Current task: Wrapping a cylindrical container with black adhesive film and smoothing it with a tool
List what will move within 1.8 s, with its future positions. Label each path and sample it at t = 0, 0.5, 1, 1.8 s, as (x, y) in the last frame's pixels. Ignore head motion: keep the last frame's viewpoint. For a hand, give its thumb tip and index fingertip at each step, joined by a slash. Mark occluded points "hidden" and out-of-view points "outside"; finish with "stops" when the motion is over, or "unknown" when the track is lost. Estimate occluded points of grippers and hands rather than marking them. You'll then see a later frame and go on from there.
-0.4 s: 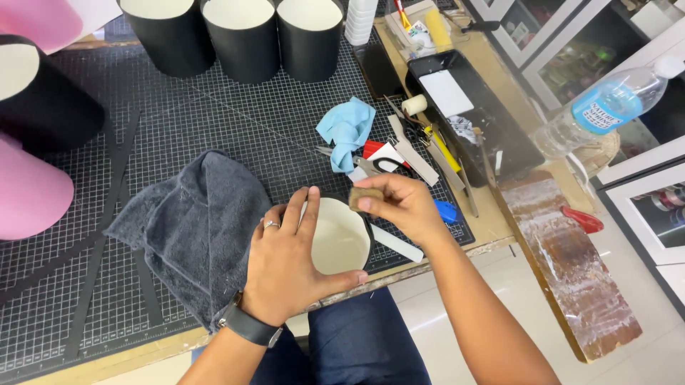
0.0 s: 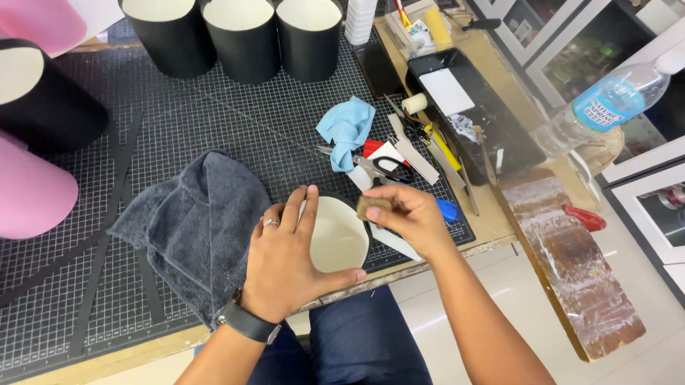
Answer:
small brown smoothing block: (374, 207) (384, 229) (384, 205) (371, 196)
right hand: (369, 213)/(366, 197) (379, 237)/(376, 216) (379, 210)/(379, 190) (362, 207)/(356, 190)

